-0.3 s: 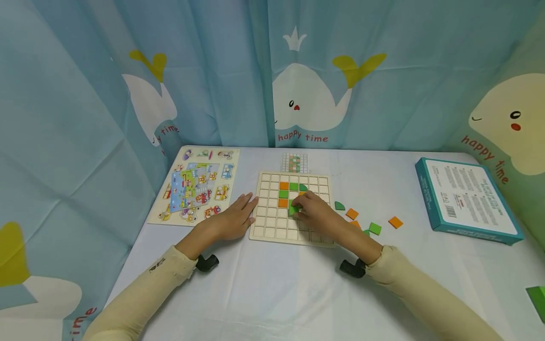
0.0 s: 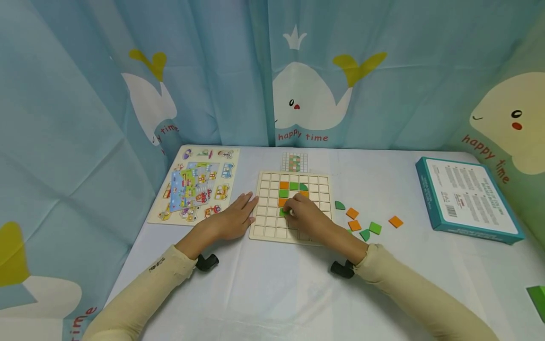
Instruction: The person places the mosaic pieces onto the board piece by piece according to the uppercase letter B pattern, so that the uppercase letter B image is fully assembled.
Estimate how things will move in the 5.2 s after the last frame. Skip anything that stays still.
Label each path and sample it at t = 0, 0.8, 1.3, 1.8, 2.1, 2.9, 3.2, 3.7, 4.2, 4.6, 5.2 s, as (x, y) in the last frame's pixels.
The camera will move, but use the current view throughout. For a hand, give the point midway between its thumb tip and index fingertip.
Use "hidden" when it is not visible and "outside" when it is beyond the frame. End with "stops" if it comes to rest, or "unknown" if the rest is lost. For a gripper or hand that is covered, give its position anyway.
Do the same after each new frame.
orange square tile: (352, 213) (352, 212) (353, 212) (352, 206) (351, 201) (335, 193) (312, 199) (293, 213) stops
right hand: (296, 216) (323, 209) (360, 211) (362, 208) (361, 202) (345, 194) (324, 201) (304, 215) (310, 215) (347, 203) (348, 206)

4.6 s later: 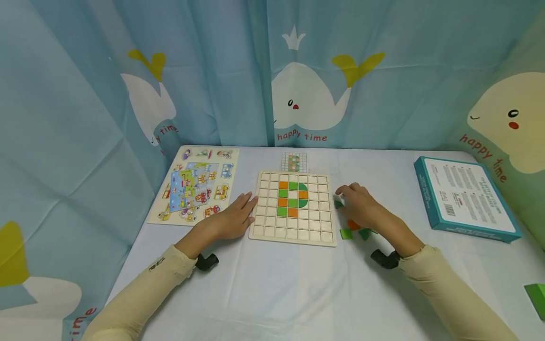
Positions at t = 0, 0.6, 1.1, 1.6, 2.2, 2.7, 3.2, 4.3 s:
dark green quarter-circle tile: (338, 205) (338, 204) (321, 209) (305, 211) stops
right hand: (346, 203) (347, 205) (332, 211) (313, 215) (314, 220) (345, 206) (367, 206) (400, 221)

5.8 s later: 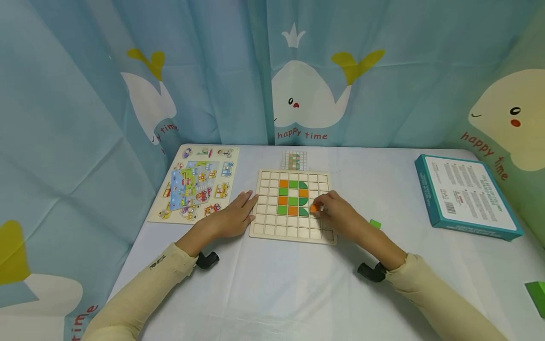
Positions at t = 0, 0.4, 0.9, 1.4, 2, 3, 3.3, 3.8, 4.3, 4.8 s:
orange square tile: (314, 208) (283, 218) stops
light green square tile: (376, 224) (376, 224) (376, 224) (373, 221) (371, 217) (310, 216) (305, 221) stops
right hand: (327, 210) (296, 221) (301, 224) (373, 220) (383, 218) (323, 218) (318, 225) (319, 227) (351, 230) (355, 236)

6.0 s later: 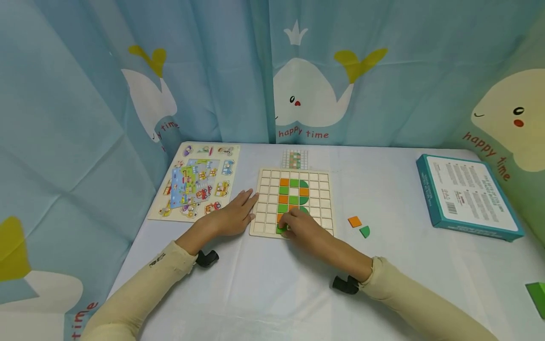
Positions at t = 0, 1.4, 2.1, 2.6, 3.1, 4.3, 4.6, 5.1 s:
orange square tile: (354, 222) (354, 221) (343, 214) (300, 224) (291, 230) stops
right hand: (293, 232) (364, 225) (353, 217) (312, 227) (302, 236) (373, 233) stops

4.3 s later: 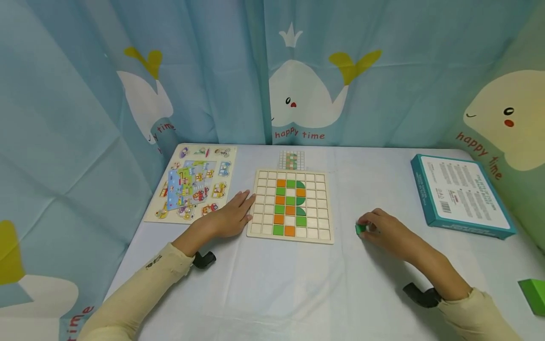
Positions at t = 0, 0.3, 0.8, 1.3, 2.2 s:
dark green quarter-circle tile: (360, 229) (358, 226) (358, 225) (355, 225) (303, 232)
right hand: (369, 232) (366, 231) (366, 230) (363, 228) (314, 234)

